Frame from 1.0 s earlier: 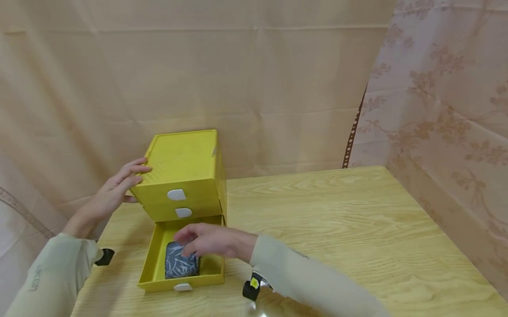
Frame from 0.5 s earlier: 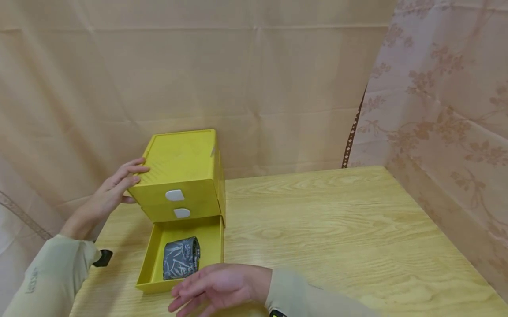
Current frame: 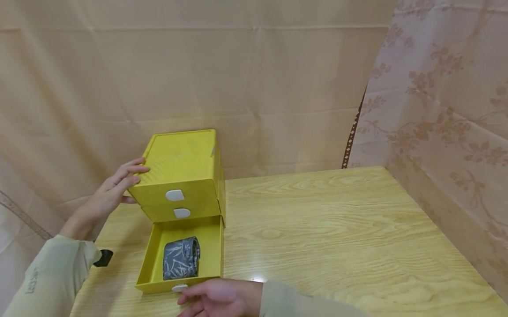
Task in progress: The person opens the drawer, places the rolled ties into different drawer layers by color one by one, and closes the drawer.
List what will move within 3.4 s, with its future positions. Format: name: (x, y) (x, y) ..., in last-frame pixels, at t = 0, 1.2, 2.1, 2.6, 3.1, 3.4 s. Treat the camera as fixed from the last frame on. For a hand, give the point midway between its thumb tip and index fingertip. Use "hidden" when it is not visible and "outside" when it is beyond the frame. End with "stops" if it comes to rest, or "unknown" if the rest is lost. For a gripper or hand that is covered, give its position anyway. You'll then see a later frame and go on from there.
yellow plastic drawer with white handle: (182, 264) (183, 261) (183, 259) (184, 255) (186, 248) (187, 244)
rolled dark gray patterned tie: (181, 258) (181, 257) (182, 254) (184, 247) (184, 237) (187, 230)
right hand: (180, 297) (176, 291) (178, 287) (180, 279) (182, 264) (185, 252)

